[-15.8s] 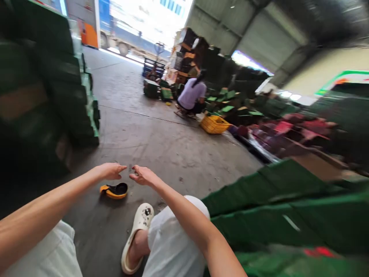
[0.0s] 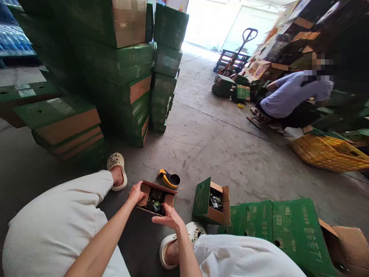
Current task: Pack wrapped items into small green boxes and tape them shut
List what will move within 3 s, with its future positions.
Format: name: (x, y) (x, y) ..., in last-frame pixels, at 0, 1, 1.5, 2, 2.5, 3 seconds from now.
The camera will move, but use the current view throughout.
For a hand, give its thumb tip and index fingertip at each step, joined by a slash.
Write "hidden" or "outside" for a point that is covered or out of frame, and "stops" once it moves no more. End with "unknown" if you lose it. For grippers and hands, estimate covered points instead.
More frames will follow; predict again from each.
left hand: (144, 195)/(142, 182) (152, 206)/(158, 188) (151, 187)/(155, 187) (144, 205)/(148, 199) (140, 208)/(146, 200) (148, 204)/(149, 201)
right hand: (155, 216)/(159, 208) (159, 203)/(169, 200) (160, 209)/(160, 206) (153, 214)/(157, 206) (153, 215)/(157, 204) (154, 212)/(156, 204)

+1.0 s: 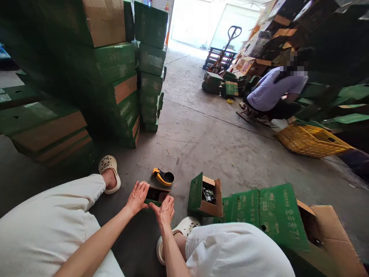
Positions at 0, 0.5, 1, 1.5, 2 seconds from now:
small green cardboard box: (156, 197) (149, 197) (149, 201) stops
left hand: (147, 204)/(151, 186) (144, 185)/(149, 185) (138, 204)/(143, 198) (135, 207)/(141, 199) (143, 202)/(144, 200)
right hand: (154, 201)/(164, 197) (155, 206)/(155, 203) (148, 212)/(152, 203) (148, 213)/(152, 202) (149, 209)/(150, 201)

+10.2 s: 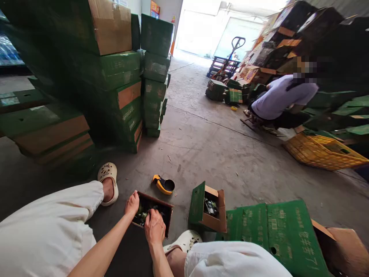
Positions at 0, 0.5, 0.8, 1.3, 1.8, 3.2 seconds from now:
right hand: (151, 214)/(149, 211) (151, 216)/(149, 211) (152, 216)/(151, 211) (151, 216)/(150, 211) (162, 206)/(158, 203) (155, 221)/(158, 208)

